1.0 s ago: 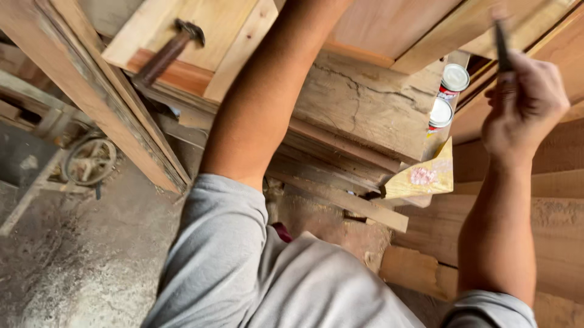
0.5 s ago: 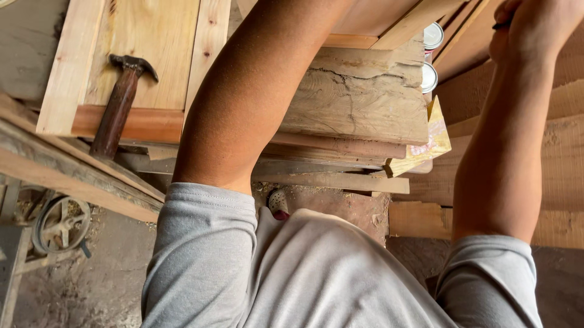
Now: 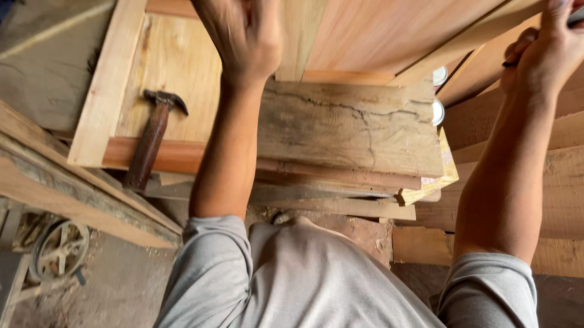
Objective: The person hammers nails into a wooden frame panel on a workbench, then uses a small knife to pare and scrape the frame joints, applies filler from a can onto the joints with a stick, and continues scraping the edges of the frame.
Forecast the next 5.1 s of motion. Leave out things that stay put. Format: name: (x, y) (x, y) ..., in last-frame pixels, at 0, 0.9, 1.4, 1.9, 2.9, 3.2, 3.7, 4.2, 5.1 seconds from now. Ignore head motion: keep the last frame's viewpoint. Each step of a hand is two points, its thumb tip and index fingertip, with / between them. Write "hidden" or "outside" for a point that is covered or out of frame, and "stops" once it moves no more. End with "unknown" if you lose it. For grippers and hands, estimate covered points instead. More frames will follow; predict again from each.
wooden frame panel with pinkish center: (374, 32) (376, 58) (376, 66) (374, 112) (371, 136) (357, 139) (347, 135) (352, 142) (352, 142)
small metal knife: (570, 20) (540, 222) (455, 300) (446, 312) (445, 187) (465, 196) (452, 197) (420, 189) (416, 186)
right hand: outside/(558, 1) (520, 219)/(504, 202) (441, 284)/(437, 274) (432, 302)/(434, 294) (453, 194)/(447, 184) (468, 203)/(464, 197) (463, 208)/(459, 199) (436, 208)/(425, 190) (439, 202)/(427, 187)

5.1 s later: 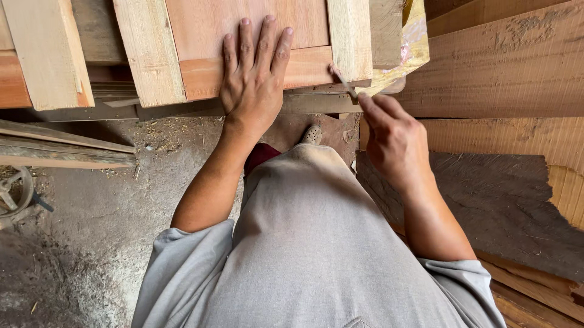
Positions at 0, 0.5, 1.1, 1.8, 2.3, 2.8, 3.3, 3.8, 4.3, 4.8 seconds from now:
small metal knife: (351, 91) (353, 80) (353, 87) (357, 77) (364, 67) (366, 64) (366, 82) (375, 91) (384, 97) (367, 77)
right hand: (378, 113)/(365, 92) (373, 108)/(361, 83) (382, 116)/(363, 86) (382, 99)/(368, 82) (383, 82)/(372, 69) (393, 81)/(375, 68) (391, 88)/(375, 83) (390, 100)/(379, 92) (393, 104)/(378, 96) (388, 98)/(375, 85)

